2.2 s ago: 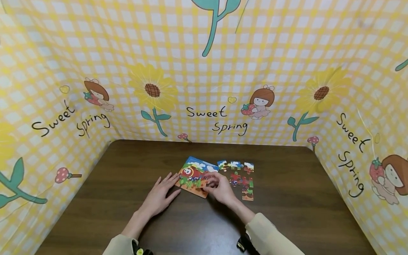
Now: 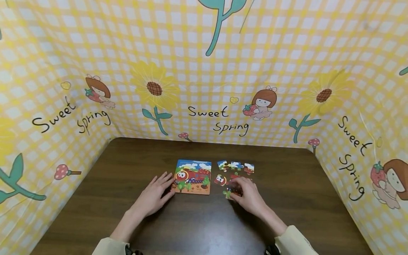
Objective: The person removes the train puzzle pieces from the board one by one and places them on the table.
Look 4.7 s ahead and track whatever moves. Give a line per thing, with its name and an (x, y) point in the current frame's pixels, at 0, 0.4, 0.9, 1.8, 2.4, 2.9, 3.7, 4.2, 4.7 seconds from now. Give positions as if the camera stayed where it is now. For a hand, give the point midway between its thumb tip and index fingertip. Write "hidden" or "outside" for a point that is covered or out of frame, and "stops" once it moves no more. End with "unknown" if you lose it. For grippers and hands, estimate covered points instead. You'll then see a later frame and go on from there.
puzzle corner piece with cactus: (180, 187) (180, 187) (180, 187) (181, 187) (180, 188) (180, 186) (210, 191) (216, 197) (217, 199)
right hand: (222, 187) (197, 182) (182, 179) (176, 185) (177, 184) (179, 183) (206, 189) (211, 195) (213, 195)

